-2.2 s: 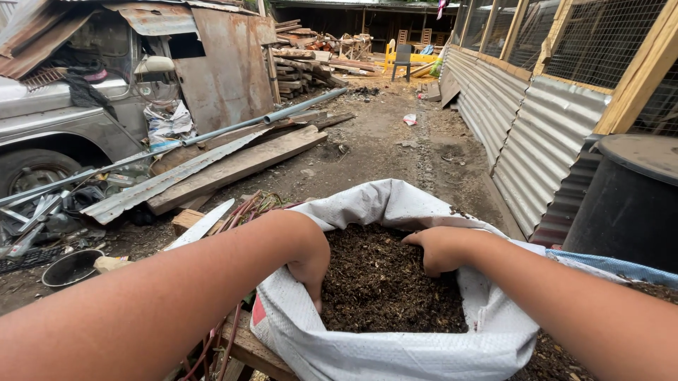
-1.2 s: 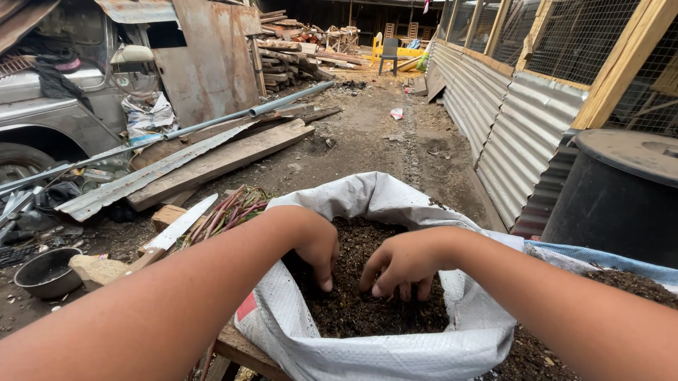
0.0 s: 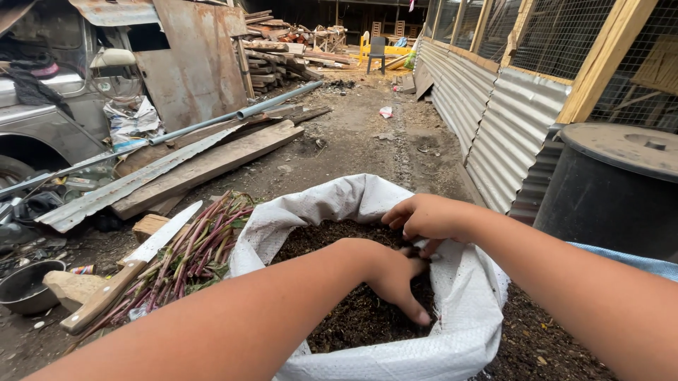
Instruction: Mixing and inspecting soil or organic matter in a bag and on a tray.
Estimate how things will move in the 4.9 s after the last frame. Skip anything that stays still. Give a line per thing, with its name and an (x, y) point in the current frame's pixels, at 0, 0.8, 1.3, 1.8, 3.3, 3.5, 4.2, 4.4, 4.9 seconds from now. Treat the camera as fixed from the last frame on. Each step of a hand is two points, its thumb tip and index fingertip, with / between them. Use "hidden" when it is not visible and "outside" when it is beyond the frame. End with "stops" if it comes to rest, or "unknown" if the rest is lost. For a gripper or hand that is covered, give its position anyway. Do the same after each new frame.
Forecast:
small clear plastic scrap: hidden hidden hidden hidden (438, 219) (452, 218) (533, 255) (551, 259) (567, 274)
left hand: (426, 320)/(418, 257) (306, 319)/(320, 308) (324, 292)/(321, 268) (354, 292)/(362, 289) (419, 228)/(411, 220) (456, 221)/(443, 208) (543, 247)/(531, 241) (565, 268)/(552, 256) (608, 305)/(592, 282)
right hand: (407, 235)/(386, 221) (378, 283)/(353, 251) (382, 307)/(365, 250) (404, 293)/(387, 292) (436, 231)/(429, 211) (463, 223)/(464, 209) (544, 238)/(535, 240) (545, 263)/(543, 248) (573, 281)/(569, 271)

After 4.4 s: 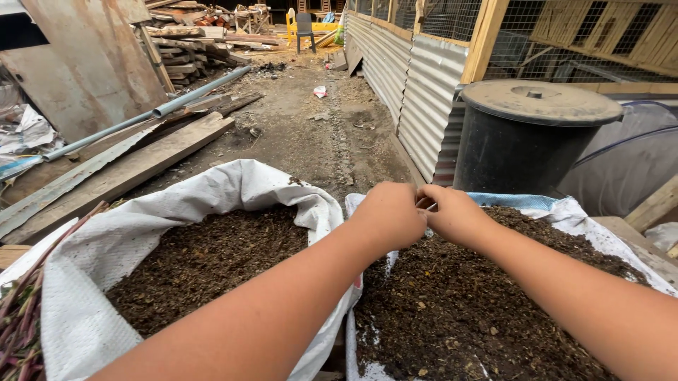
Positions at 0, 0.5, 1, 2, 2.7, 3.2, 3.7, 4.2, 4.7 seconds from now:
small clear plastic scrap: (427, 211) (441, 222) (428, 220) stops
left hand: (420, 217)/(414, 208) (453, 242)/(447, 225) (466, 283)/(432, 258) (458, 269)/(428, 250) (417, 260)/(381, 245) (430, 277)/(393, 261) (465, 284)/(422, 274) (420, 237)/(383, 229) (437, 283)/(391, 269)
right hand: (417, 215)/(417, 202) (441, 227)/(440, 219) (468, 247)/(466, 233) (543, 266)/(542, 258) (541, 269)/(538, 264) (546, 269)/(546, 268) stops

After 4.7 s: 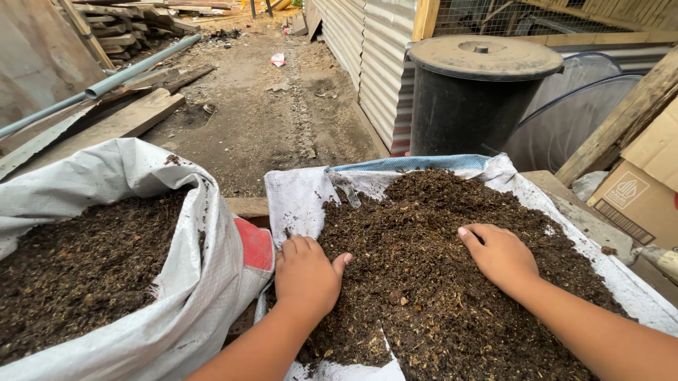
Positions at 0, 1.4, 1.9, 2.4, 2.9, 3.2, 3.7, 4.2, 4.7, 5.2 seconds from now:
left hand: (349, 255)/(306, 244) (354, 276)/(296, 263) (349, 267)/(319, 276) (331, 281)/(305, 274) (336, 279)/(301, 265) (343, 299)/(291, 283) (362, 286)/(321, 268) (346, 250)/(326, 257) (417, 223)/(385, 218) (360, 287)/(320, 283)

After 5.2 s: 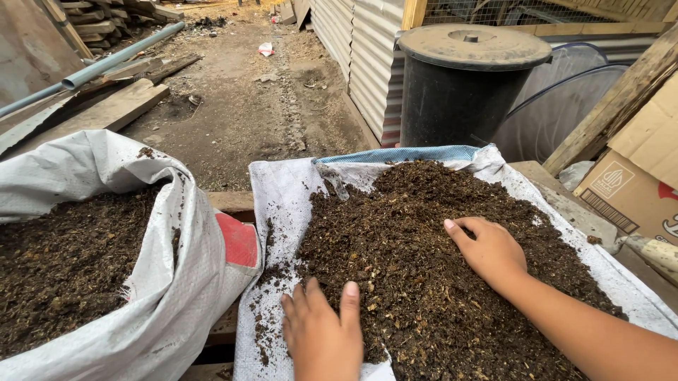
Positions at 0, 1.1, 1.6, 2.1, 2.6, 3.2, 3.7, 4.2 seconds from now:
handful of dark soil: hidden hidden hidden (419, 228) (415, 216) (424, 209) (408, 172) (343, 147)
left hand: (347, 281)/(307, 278) (443, 233)/(381, 230) (384, 187)/(358, 179) (388, 199)/(360, 188) (405, 183)/(405, 195) (396, 178)/(417, 179) (367, 137)/(392, 130) (298, 105)/(326, 101)
right hand: (448, 224)/(456, 226) (450, 224)/(457, 225) (473, 222)/(459, 222) (459, 222)/(455, 213) (431, 212)/(436, 199) (448, 179)/(424, 180) (442, 137)/(418, 136) (377, 102)/(358, 103)

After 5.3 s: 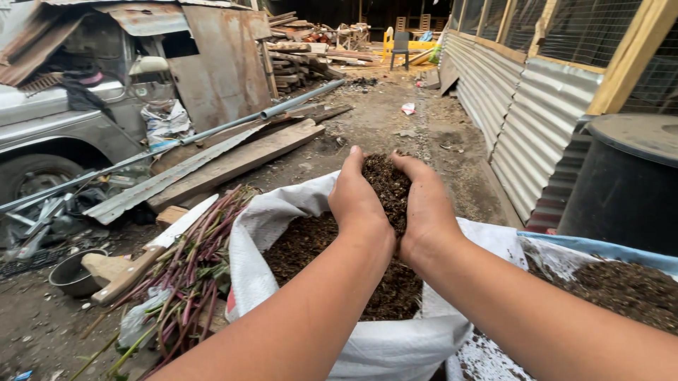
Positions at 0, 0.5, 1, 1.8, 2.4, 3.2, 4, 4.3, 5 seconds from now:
handful of dark soil: (387, 190) (363, 207) (346, 182) (364, 170) (383, 192) hidden hidden hidden hidden
left hand: (351, 148)/(370, 151) (350, 175)/(341, 185) (347, 161)/(338, 161) (368, 161)/(351, 176) (360, 209)/(356, 204) (386, 293)/(388, 245) (311, 261)/(333, 240) (320, 312)/(334, 242) (314, 332)/(313, 319)
right hand: (398, 155)/(383, 158) (346, 190)/(342, 188) (346, 177)/(342, 185) (365, 177)/(371, 196) (376, 198)/(374, 194) (375, 178)/(382, 209) (349, 248)/(348, 230) (369, 337)/(338, 254) (437, 310)/(383, 244)

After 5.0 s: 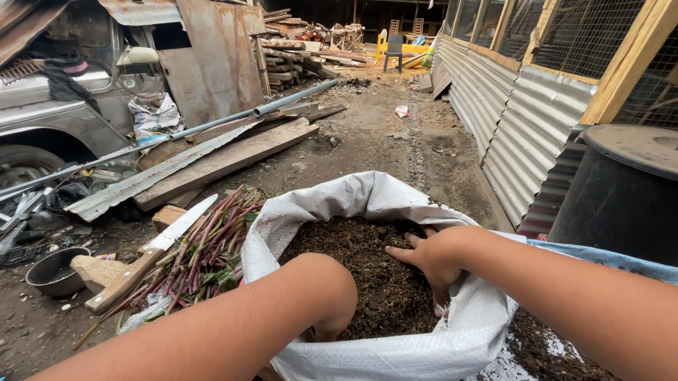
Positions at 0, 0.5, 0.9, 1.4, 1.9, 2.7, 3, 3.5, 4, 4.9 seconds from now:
left hand: (318, 342)/(316, 327) (321, 259)/(320, 254) (412, 331)/(408, 302) (339, 319)/(341, 300) (358, 282)/(381, 241) (321, 267)/(337, 230) (303, 269)/(322, 220) (253, 260)/(310, 242) (311, 317)/(354, 260) (269, 290)/(300, 265)
right hand: (443, 317)/(386, 249) (433, 292)/(401, 253) (423, 255)/(395, 251) (399, 264)/(371, 229) (406, 274)/(393, 257) (380, 278)/(373, 227) (406, 278)/(396, 231) (471, 311)/(401, 244) (422, 323)/(364, 243) (361, 342)/(305, 286)

